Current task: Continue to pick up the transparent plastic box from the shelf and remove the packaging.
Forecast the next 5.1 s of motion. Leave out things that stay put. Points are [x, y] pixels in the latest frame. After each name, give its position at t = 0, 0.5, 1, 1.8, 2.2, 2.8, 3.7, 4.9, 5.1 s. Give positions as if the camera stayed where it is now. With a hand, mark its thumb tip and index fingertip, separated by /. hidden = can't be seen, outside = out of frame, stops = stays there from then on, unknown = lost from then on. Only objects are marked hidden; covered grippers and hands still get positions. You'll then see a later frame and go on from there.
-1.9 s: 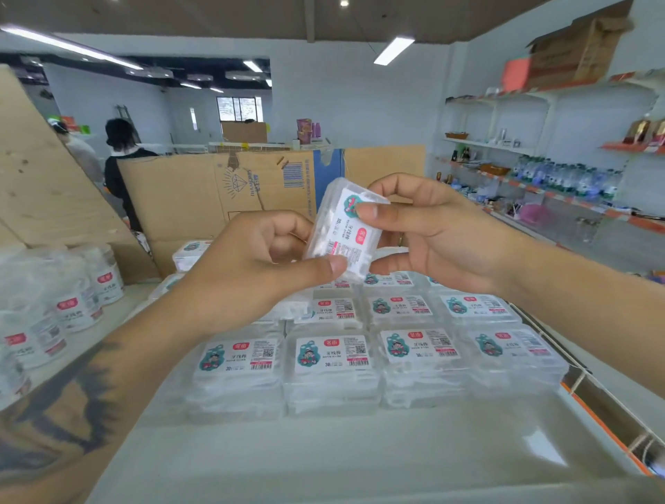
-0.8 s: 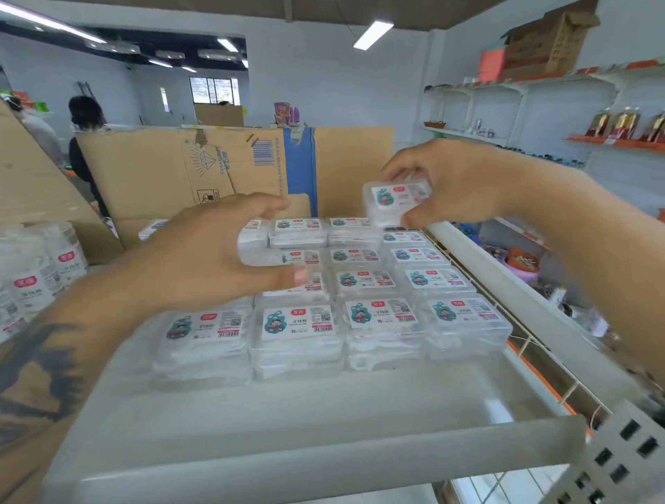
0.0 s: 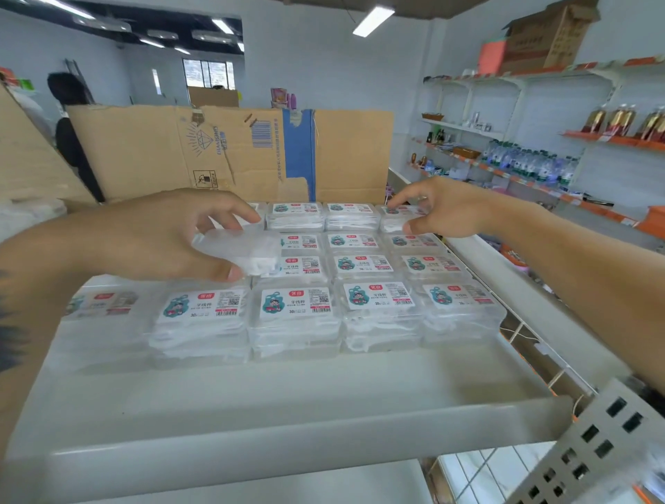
clear plastic floss pick box: [239, 250] [261, 235] [285, 230] [306, 184] [317, 220] [347, 204] [411, 232] [401, 280] [401, 280]
left hand: [246, 279]/[263, 223] [261, 250]/[270, 222] [285, 206]/[281, 222] [288, 226]/[287, 216] [282, 241]/[289, 164] [331, 233]/[316, 175] [328, 296]/[335, 255] outside unknown
right hand: [402, 228]/[386, 206] [399, 228]/[388, 209] [296, 244]/[284, 213] [318, 168]/[329, 163] [321, 195]/[321, 194] [357, 234]/[337, 191] [418, 242]/[408, 224] outside unknown

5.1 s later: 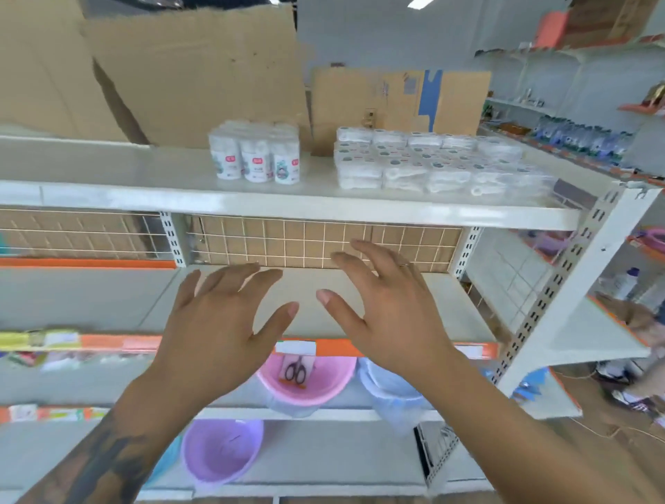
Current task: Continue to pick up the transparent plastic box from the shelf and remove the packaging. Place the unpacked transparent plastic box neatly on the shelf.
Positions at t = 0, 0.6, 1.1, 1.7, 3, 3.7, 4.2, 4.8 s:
left hand: [290, 306]/[276, 281] outside outside outside outside outside outside outside
right hand: [329, 289]/[340, 261] [47, 319]/[77, 281] outside outside outside outside outside outside

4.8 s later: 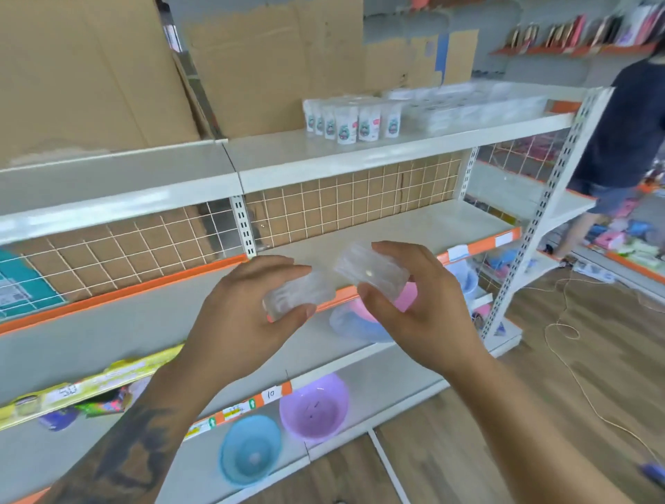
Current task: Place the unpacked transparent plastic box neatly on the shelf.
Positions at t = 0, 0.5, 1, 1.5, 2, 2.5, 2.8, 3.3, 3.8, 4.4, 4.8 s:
clear plastic floss pick box: [371, 271] [490, 210] [507, 127] [526, 75] [515, 61] [522, 59] [524, 47] [524, 55] [530, 59] [487, 81] [485, 84]
clear plastic floss pick box: [299, 292] [423, 223] [455, 143] [473, 83] [467, 86] hidden hidden hidden hidden [473, 89] [465, 92]
left hand: [312, 308]/[312, 271] [431, 235]/[429, 211] [467, 146]/[459, 133] [480, 89]/[475, 74] [479, 93]/[471, 74] [507, 62]/[497, 56] [512, 55]/[497, 56] [517, 66]/[506, 36] [522, 77]/[510, 56] [491, 95]/[472, 75] [477, 98]/[461, 83]
right hand: [363, 290]/[373, 252] [476, 233]/[484, 207] [497, 152]/[509, 131] [519, 90]/[522, 79] [509, 69]/[510, 65] [530, 42]/[504, 64] [525, 58]/[507, 59] [529, 49]/[517, 48] [529, 71]/[516, 56] [486, 89]/[478, 78] [484, 89]/[481, 83]

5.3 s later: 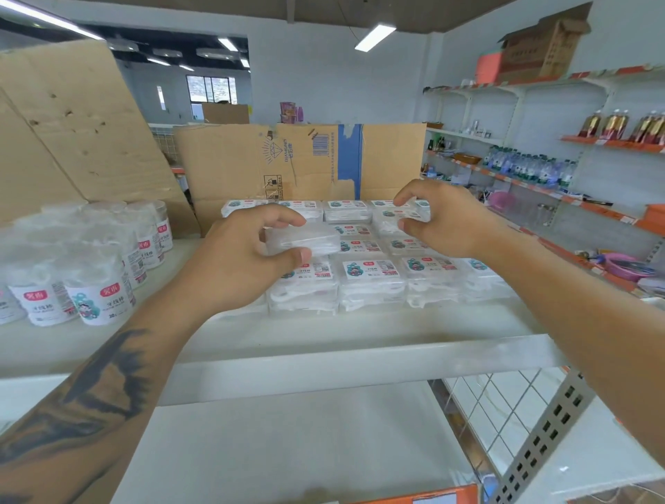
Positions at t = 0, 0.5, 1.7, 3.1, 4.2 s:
clear plastic floss pick box: [302, 240] [339, 262] [374, 300] [352, 218] [346, 243]
left hand: [310, 251]/[305, 226] [332, 268]/[329, 244] [348, 323]/[340, 227] [296, 295]/[280, 268] [263, 323]/[252, 296]
right hand: [401, 222]/[396, 203] [370, 281]/[370, 251] [394, 259]/[390, 258] [358, 233]/[345, 207] [316, 327]/[328, 277]

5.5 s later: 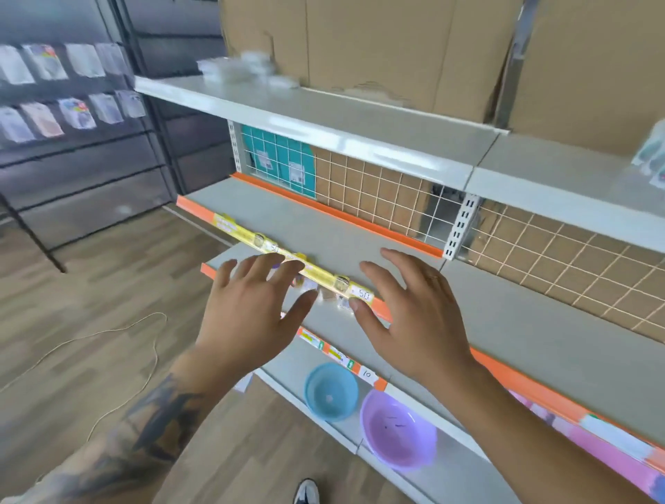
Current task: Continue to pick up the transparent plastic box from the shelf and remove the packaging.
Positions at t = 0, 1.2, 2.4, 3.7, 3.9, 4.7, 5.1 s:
clear plastic floss pick box: [281, 81] [281, 81] [276, 81] [289, 113] [331, 186] outside outside
clear plastic floss pick box: [218, 65] [218, 65] [215, 62] [234, 99] [257, 146] [571, 355] outside
left hand: [308, 291]/[295, 271] [188, 76]/[194, 75] [216, 66]/[214, 55] [243, 116]/[249, 91] [269, 172]/[276, 141] [552, 382]/[584, 345] outside
right hand: [362, 296]/[370, 267] [203, 86]/[218, 74] [266, 84]/[277, 77] [266, 124]/[280, 99] [303, 199]/[323, 171] [654, 477]/outside outside

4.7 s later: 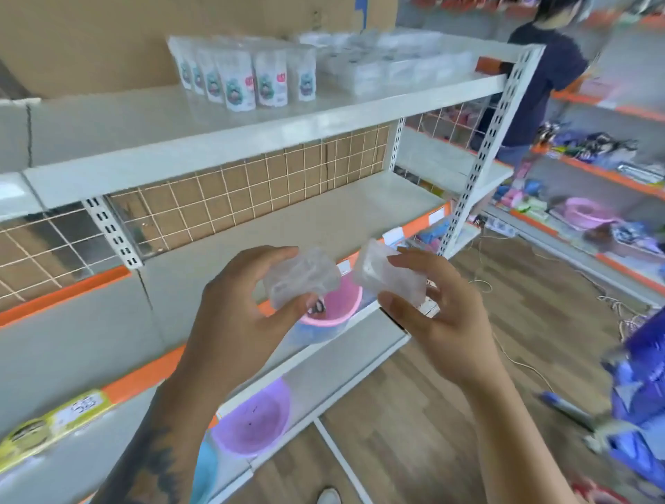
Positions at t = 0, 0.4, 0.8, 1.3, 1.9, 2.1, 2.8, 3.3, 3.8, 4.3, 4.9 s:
clear plastic floss pick box: [390, 274] [423, 149] [440, 85] [471, 23] [471, 16] [469, 10] outside [448, 11] [433, 15] [373, 29] [362, 36]
clear plastic floss pick box: [301, 279] [361, 127] [414, 37] [462, 5] [476, 3] outside stops
left hand: [308, 301]/[297, 257] [363, 173]/[351, 141] [397, 82]/[382, 57] [432, 33]/[414, 14] [442, 33]/[434, 4] [450, 23]/outside [425, 5]/[404, 17] [444, 27]/outside [427, 35]/[411, 2] [375, 34]/[354, 19] [364, 40]/[342, 28]
right hand: [384, 295]/[392, 263] [417, 176]/[426, 143] [434, 107]/[441, 79] [466, 39]/[471, 15] [464, 32]/[467, 12] [467, 20]/[461, 8] outside outside [447, 29]/[443, 25] [428, 94]/[425, 87] [429, 94]/[426, 91]

